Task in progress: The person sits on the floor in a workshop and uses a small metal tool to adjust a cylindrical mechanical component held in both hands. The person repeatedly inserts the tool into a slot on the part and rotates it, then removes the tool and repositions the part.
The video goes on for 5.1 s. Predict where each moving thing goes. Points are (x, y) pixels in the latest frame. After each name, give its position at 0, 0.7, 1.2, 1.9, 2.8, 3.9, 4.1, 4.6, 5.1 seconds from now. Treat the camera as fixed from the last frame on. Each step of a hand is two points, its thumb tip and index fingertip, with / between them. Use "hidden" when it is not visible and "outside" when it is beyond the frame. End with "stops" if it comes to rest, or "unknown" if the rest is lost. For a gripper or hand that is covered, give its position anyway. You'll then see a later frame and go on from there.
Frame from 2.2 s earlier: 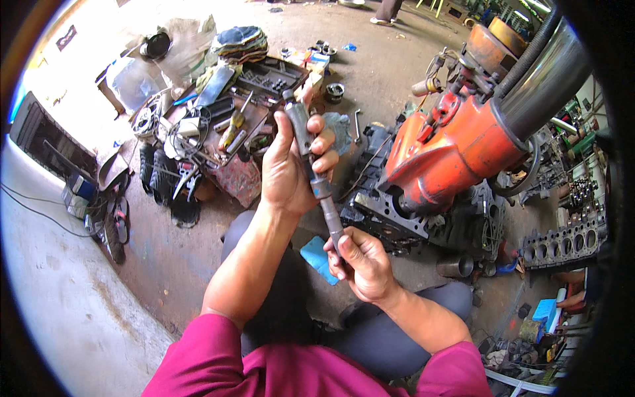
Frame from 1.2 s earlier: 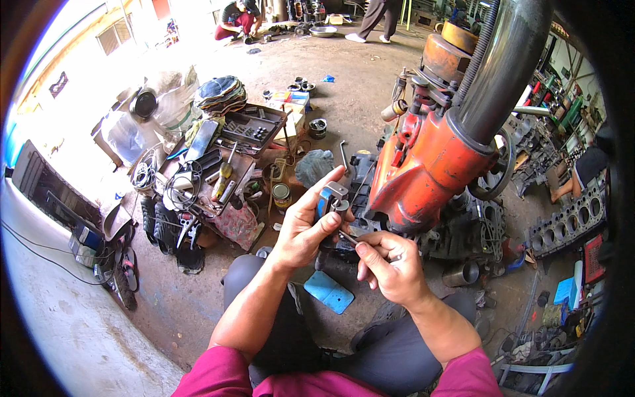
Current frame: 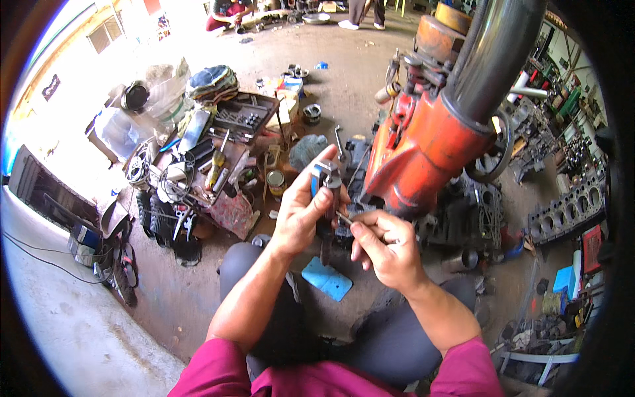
micrometer with cylindrical steel tool holder: (327, 197) (330, 211) (328, 211) (329, 210) (316, 192) stops
thin steel hex key: (355, 226) (359, 228) (365, 221) (356, 227) (350, 186) (343, 187) stops
left hand: (329, 192)/(328, 149) (320, 181)/(330, 150) (312, 176)/(324, 147) (319, 186)/(327, 148) (289, 170)/(296, 147) stops
right hand: (356, 226)/(348, 229) (352, 229)/(351, 227) (362, 223)/(356, 213) (356, 228)/(354, 228) (325, 211)/(333, 205) (320, 209)/(329, 207) stops

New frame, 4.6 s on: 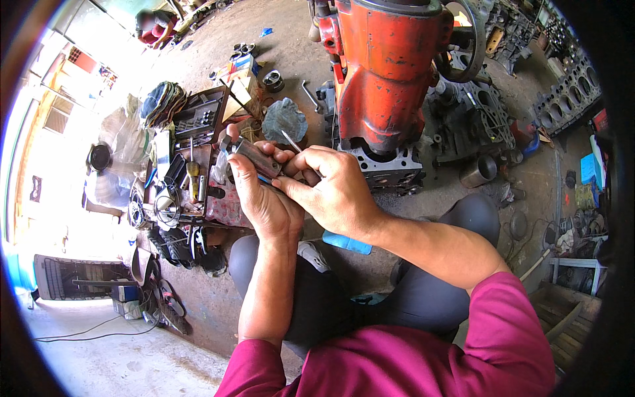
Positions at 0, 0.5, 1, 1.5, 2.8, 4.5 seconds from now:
micrometer with cylindrical steel tool holder: (272, 168) (272, 169) (272, 169) (263, 180) (242, 189) (244, 197)
thin steel hex key: (298, 148) (297, 148) (297, 148) (306, 189) hidden (287, 238)
left hand: (224, 162)/(231, 130) (225, 162)/(230, 131) (226, 161)/(231, 130) (230, 172)/(237, 120) (182, 171)/(197, 130) (174, 173)/(192, 126)
right hand: (281, 183)/(292, 177) (282, 182)/(293, 176) (281, 183)/(290, 172) (306, 197)/(301, 190) (301, 239)/(313, 233) (315, 222)/(305, 257)

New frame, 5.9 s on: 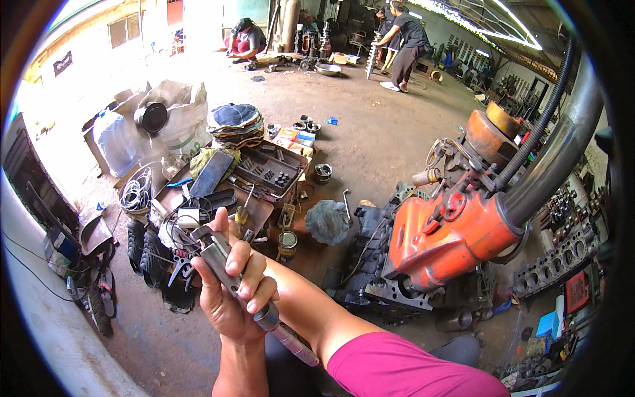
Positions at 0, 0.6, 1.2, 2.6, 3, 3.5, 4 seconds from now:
micrometer with cylindrical steel tool holder: (254, 301) (264, 300) (350, 296) (385, 294) (382, 305) (391, 311) (393, 312)
thin steel hex key: hidden (270, 226) (403, 291) (399, 318) (449, 288) (450, 291) (445, 294)
small flat metal spanner: hidden hidden (388, 297) hidden hidden (418, 304) (417, 307)
left hand: (191, 259)/(223, 211) (202, 255)/(235, 209) (321, 248)/(337, 222) (404, 302)/(386, 255) (370, 265)/(378, 243) (377, 265)/(389, 248) (380, 267)/(391, 250)
right hand: (222, 256)/(228, 251) (270, 254)/(260, 246) (395, 309)/(389, 301) (398, 320)/(395, 318) (454, 298)/(441, 292) (443, 301)/(444, 288) (439, 302)/(438, 290)

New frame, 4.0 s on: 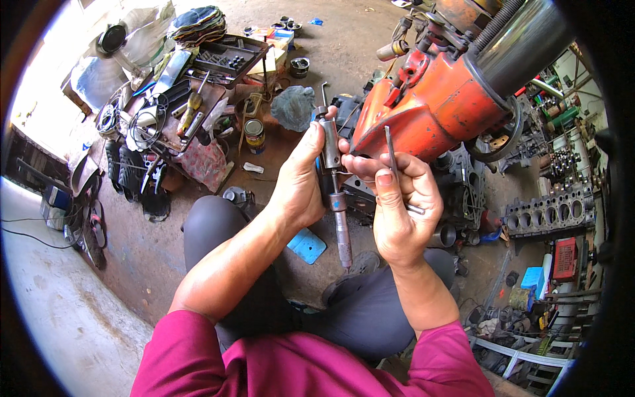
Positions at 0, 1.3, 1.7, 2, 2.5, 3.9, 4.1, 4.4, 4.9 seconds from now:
micrometer with cylindrical steel tool holder: (334, 189) (328, 157) (336, 189) (336, 192) (312, 153) (280, 156) stops
thin steel hex key: (393, 163) (353, 212) (367, 232) (366, 233) (343, 204) (290, 216) stops
left hand: (309, 123)/(333, 112) (337, 182)/(335, 119) (345, 229)/(354, 150) (345, 232)/(357, 152) (313, 159)/(311, 103) unknown
right hand: (383, 173)/(384, 158) (350, 215)/(352, 208) (347, 227)/(342, 219) (345, 227)/(342, 222) (347, 215)/(342, 198) (322, 215)/(299, 238) stops

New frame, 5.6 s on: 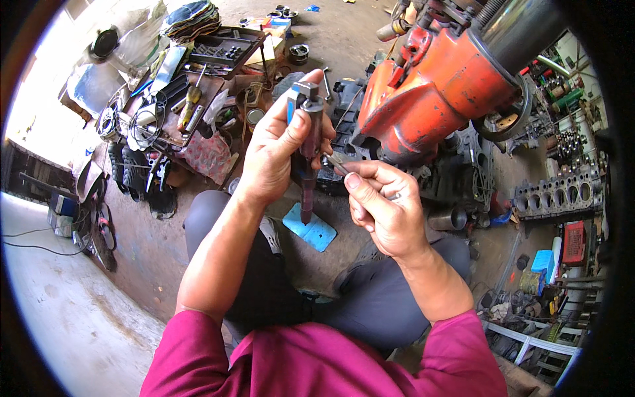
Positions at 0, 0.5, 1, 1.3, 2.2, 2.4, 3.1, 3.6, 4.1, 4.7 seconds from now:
micrometer with cylindrical steel tool holder: (310, 144) (331, 137) (326, 143) (328, 169) (334, 175) (334, 175) (334, 174) (334, 175) (320, 157) (339, 170)
thin steel hex key: (347, 174) (352, 185) (360, 192) (397, 145) (405, 140) (407, 140) (407, 142) (407, 140) (361, 176) (377, 217)
small flat metal spanner: (339, 161) hidden hidden hidden (363, 156) (364, 155) (363, 156) (364, 156) (350, 160) hidden
left hand: (304, 109)/(314, 76) (347, 151)/(345, 98) (343, 143)/(339, 98) (300, 103)/(325, 89) (301, 104)/(334, 95) (299, 103)/(334, 93) (297, 103)/(332, 91) (298, 103)/(331, 91) (295, 102)/(320, 81) (355, 213)/(349, 126)
right hand: (352, 177)/(340, 172) (353, 188)/(346, 188) (348, 188)/(347, 180) (407, 149)/(387, 143) (405, 147)/(399, 133) (405, 145)/(400, 131) (404, 150)/(400, 134) (405, 149)/(399, 134) (358, 179)/(354, 172) (356, 211)/(359, 197)

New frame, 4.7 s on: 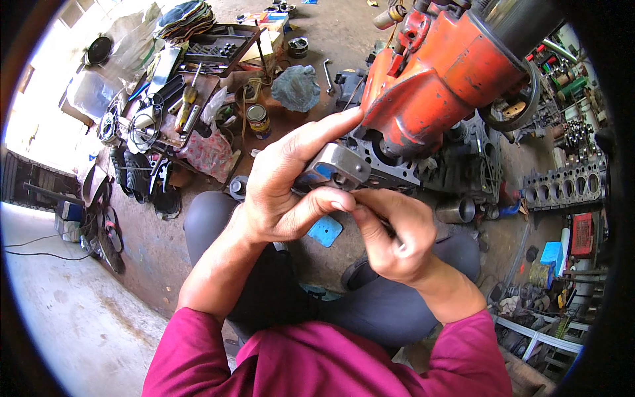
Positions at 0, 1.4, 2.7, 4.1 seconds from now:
micrometer with cylindrical steel tool holder: (332, 169) (280, 144) (300, 140) (320, 151)
thin steel hex key: (377, 216) (297, 205) (352, 177) (351, 177)
small flat metal spanner: hidden hidden (338, 157) (354, 157)
left hand: (351, 215)/(342, 119) (219, 80)/(262, 49) (280, 98)/(297, 66) (320, 116)/(327, 82)
right hand: (354, 211)/(357, 195) (332, 200)/(311, 226) (353, 178)/(342, 176) (347, 187)/(349, 183)

